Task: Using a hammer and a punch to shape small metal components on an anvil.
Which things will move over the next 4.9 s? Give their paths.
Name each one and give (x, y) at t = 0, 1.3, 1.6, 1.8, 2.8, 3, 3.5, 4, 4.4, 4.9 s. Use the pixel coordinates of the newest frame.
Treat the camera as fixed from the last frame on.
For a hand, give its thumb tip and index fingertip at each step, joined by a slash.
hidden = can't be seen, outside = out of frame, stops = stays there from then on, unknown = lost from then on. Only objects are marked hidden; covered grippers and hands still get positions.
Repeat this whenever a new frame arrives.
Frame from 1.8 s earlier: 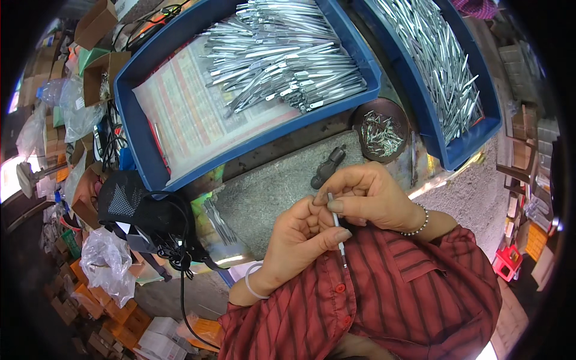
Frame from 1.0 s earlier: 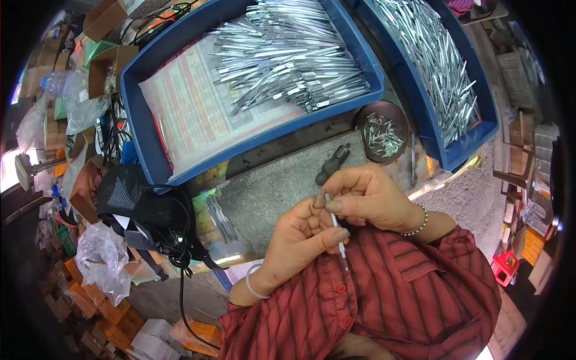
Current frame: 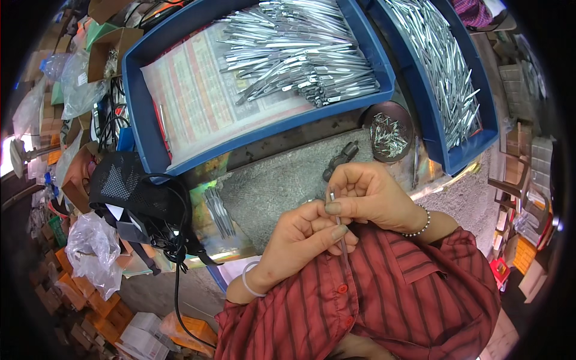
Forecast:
slim silver metal handle: (341, 231) (343, 233) (341, 232) (340, 232) (338, 233) (337, 233) (337, 236) (334, 239) stops
right hand: (331, 209)/(334, 198) (345, 199)/(336, 194) (343, 199)/(336, 195) (341, 196)/(335, 194) unknown

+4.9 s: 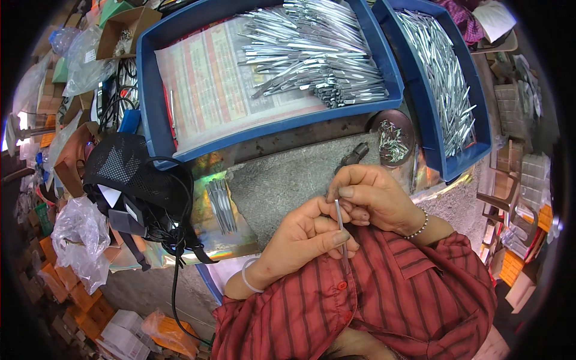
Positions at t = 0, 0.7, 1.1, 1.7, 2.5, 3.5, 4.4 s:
slim silver metal handle: (342, 234) (343, 235) (342, 236) (342, 235) (335, 238) (362, 247) (368, 256)
black pliers: hidden hidden hidden hidden (472, 180) (460, 169) (427, 240)
left hand: (341, 234)/(343, 217) (343, 236)/(344, 218) (342, 236)/(343, 217) (343, 236)/(343, 217) (336, 234)/(334, 217) (365, 241)/(365, 229) (378, 241)/(382, 238)
right hand: (344, 191)/(334, 196) (344, 198)/(336, 200) (344, 198)/(336, 200) (344, 194)/(334, 197) (406, 216)/(400, 208) (457, 168)/(473, 158) (419, 265)/(403, 253)

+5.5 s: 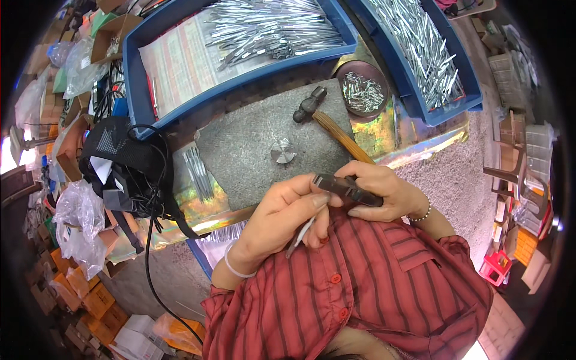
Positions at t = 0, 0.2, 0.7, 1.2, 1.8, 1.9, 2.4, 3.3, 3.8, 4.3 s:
slim silver metal handle: (304, 229) (296, 227) hidden hidden hidden hidden hidden (223, 240) hidden hidden
black pliers: (347, 189) (342, 191) (322, 200) (318, 222) (319, 217) (320, 219) (331, 206) (254, 219) (285, 213) (356, 193)
left hand: (320, 192)/(336, 198) (312, 194)/(329, 198) (301, 203)/(303, 197) (298, 224)/(302, 235) (296, 217)/(297, 209) (298, 222)/(301, 214) (288, 244)/(294, 244) (224, 229)/(219, 230) (141, 230)/(142, 231) (141, 240)/(139, 238)
right hand: (355, 214)/(352, 202) (349, 215)/(348, 187) (337, 217)/(327, 192) (342, 232)/(326, 214) (337, 231)/(327, 212) (336, 231)/(327, 215) (342, 230)/(331, 211) (274, 238)/(255, 230) (296, 239)/(276, 212) (358, 223)/(345, 191)

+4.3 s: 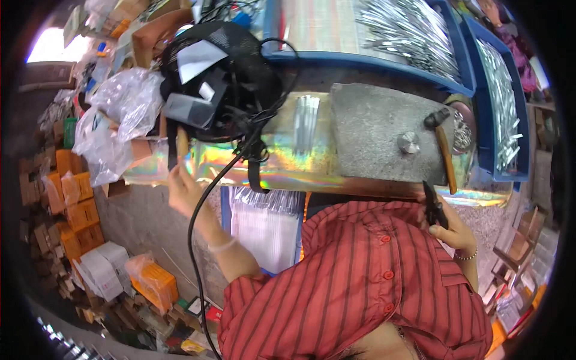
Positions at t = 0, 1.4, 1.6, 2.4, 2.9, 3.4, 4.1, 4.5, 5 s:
slim silver metal handle: hidden (358, 136) (367, 122) (370, 126) (372, 124) (401, 126) (408, 134) (413, 137) (399, 139)
ball-peen hammer with wooden handle: (442, 141) (442, 141) (441, 136) (464, 121) (484, 127) (474, 134) (467, 136) (463, 144) (434, 159)
black pliers: (434, 206) (503, 185) stops
left hand: (184, 168)/(181, 166) (375, 149)/(379, 149) (377, 134)/(381, 135) (387, 137)/(385, 137) (386, 137)/(386, 135) (413, 141)/(413, 135) (417, 142)/(417, 141) (415, 140)/(420, 145) (406, 140)/(410, 143)
right hand: (432, 231)/(424, 201) (462, 176)/(473, 153) (444, 159)/(453, 133) (462, 135)/(467, 135) (471, 130)/(469, 134) (456, 154)/(454, 147) (448, 158)/(442, 153) (442, 156)/(438, 151) (425, 162)/(438, 144)

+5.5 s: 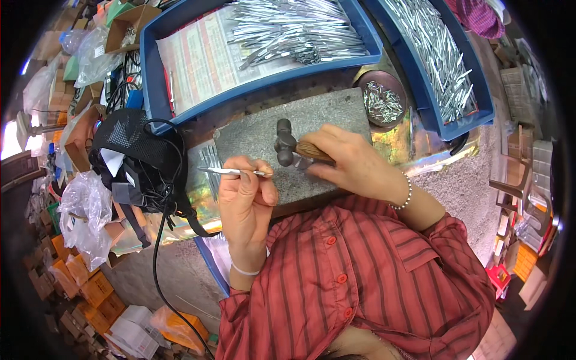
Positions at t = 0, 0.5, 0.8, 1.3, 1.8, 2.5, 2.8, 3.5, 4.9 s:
slim silver metal handle: (234, 172) (253, 167) (257, 170) (260, 170) (302, 182) hidden hidden hidden (288, 152)
ball-peen hammer with wooden handle: (304, 149) (345, 130) (341, 134) (342, 135) (340, 138) (351, 164) (358, 192) (518, 213) (344, 131)
left hand: (245, 173)/(249, 167) (284, 163)/(282, 160) (288, 164)/(286, 161) (287, 163)/(286, 161) (293, 169)/(301, 161) (294, 166)/(300, 162) (296, 165)/(300, 161) (300, 167)/(303, 163) (308, 169)/(300, 144)
right hand: (317, 170)/(308, 140) (351, 154)/(340, 130) (348, 157)/(338, 133) (347, 158)/(338, 135) (344, 164)/(336, 137) (373, 190)/(361, 150) (387, 207)/(368, 168) (464, 249)/(450, 241) (414, 142)/(417, 122)

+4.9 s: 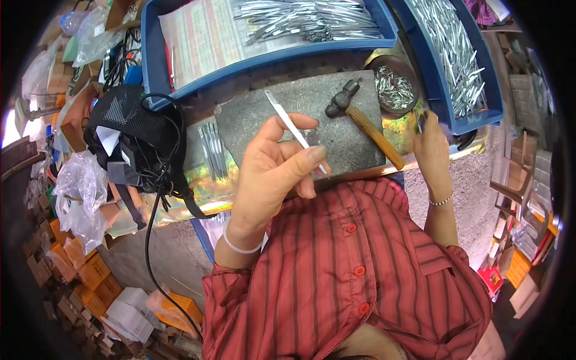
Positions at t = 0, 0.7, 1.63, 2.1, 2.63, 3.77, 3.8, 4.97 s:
slim silver metal handle: (296, 131) (312, 150) (329, 149) (331, 173) (350, 160) (313, 158) (311, 155) (321, 173)
thin flat steel tool: (419, 123) (406, 161) (339, 138) (341, 137) (356, 159) (416, 122) (416, 122) (419, 97)
left hand: (317, 151)/(310, 124) (319, 157)/(326, 150) (327, 165)/(325, 154) (332, 169)/(330, 160) (355, 138)/(353, 135) (302, 151)/(289, 141) (297, 153)/(284, 144) (322, 177)/(325, 169)
right hand: (424, 134)/(429, 114) (404, 149)/(402, 144) (337, 156)/(341, 143) (340, 152)/(347, 145) (352, 108)/(359, 117) (422, 111)/(425, 101) (422, 109)/(427, 98) (311, 147)/(314, 153)

